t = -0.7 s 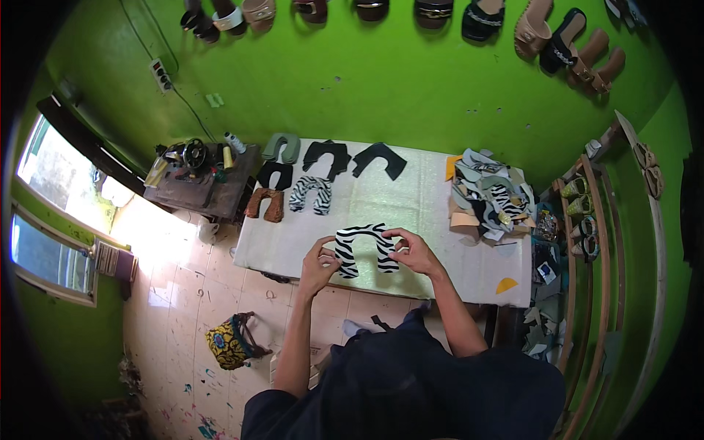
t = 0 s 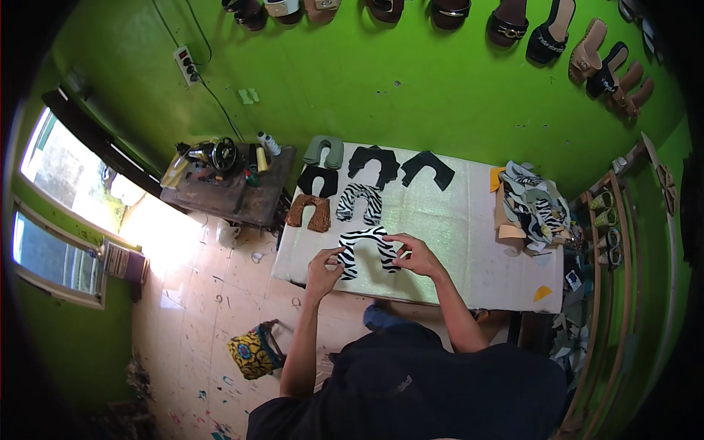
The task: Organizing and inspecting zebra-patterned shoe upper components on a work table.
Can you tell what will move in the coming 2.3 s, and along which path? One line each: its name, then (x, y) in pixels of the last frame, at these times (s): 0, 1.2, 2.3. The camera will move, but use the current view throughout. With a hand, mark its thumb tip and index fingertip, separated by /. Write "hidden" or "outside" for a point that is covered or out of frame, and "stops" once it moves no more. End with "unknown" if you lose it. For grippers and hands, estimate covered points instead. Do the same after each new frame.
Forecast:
zebra-patterned shoe upper: (365, 236) (361, 189) (368, 200)
left hand: (342, 267)/(343, 251) (333, 213)/(339, 198) (344, 215)/(349, 202)
right hand: (395, 264)/(386, 239) (373, 221)/(374, 199) (375, 223)/(380, 206)

